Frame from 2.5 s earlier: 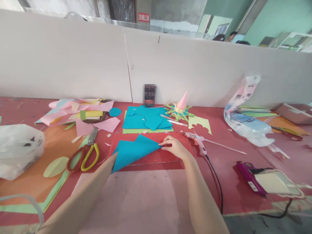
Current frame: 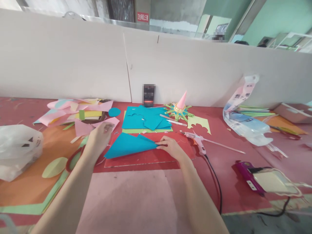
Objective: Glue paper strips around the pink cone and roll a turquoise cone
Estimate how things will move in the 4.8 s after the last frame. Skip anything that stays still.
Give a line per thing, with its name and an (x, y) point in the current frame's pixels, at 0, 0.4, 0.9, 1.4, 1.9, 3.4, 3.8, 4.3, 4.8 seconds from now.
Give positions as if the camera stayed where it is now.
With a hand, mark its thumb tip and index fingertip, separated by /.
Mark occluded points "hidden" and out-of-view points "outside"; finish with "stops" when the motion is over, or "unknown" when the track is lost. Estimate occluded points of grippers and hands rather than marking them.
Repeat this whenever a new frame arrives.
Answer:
turquoise paper sheet (cone): (129, 145) (126, 146) (127, 145) (129, 146) (125, 145) (130, 139) (129, 137) (129, 137) (130, 130)
left hand: (114, 127)/(117, 124) (153, 148)/(154, 145) (154, 145)/(152, 141) (142, 134)/(144, 136) (150, 140)/(151, 139) (153, 146)/(155, 143) (151, 145)/(156, 142) (150, 145)/(156, 142) (150, 142)/(155, 141)

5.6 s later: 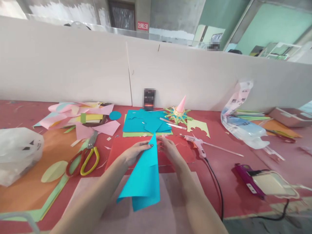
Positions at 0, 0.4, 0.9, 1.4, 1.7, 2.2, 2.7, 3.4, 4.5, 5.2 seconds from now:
turquoise paper sheet (cone): (145, 174) (143, 179) (146, 181) (145, 179) (141, 177) (141, 176) (141, 177) (141, 180) (134, 185) (137, 183)
left hand: (152, 145)/(155, 143) (151, 148)/(155, 145) (151, 147)/(156, 152) (152, 149)/(156, 152) (148, 146)/(152, 149) (148, 146)/(152, 146) (148, 146)/(152, 146) (150, 148)/(154, 152) stops
right hand: (163, 136)/(155, 138) (157, 134)/(152, 138) (156, 136)/(151, 141) (155, 135)/(150, 138) (148, 150)/(142, 143) (146, 155)/(140, 142) (147, 154)/(140, 142) (155, 134)/(148, 136) (157, 137)/(149, 143) (163, 132)/(163, 132)

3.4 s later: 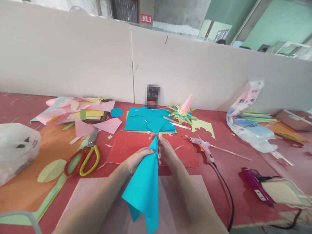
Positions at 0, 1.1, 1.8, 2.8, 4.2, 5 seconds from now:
turquoise paper sheet (cone): (145, 184) (138, 189) (141, 187) (140, 184) (142, 186) (143, 187)
right hand: (160, 134)/(152, 136) (162, 138)/(153, 143) (168, 132)/(168, 132) (169, 133)/(170, 133) (164, 136)/(160, 142) (161, 138)/(156, 143)

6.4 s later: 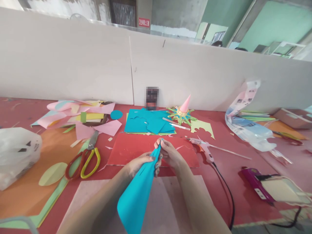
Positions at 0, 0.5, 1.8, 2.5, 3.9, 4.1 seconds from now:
turquoise paper sheet (cone): (139, 191) (144, 188) (141, 186) (151, 151) (145, 141) (145, 141)
pink hot glue gun: (204, 146) (204, 146) (204, 146) (204, 146) hidden (209, 139)
left hand: (154, 158)/(161, 159) (156, 156)/(160, 157) (153, 148)/(157, 154) (160, 129)/(157, 130) (148, 120)/(147, 121) (148, 119)/(147, 120)
right hand: (161, 142)/(158, 145) (159, 140)/(154, 142) (159, 139)/(154, 140) (156, 142)/(151, 141) unknown

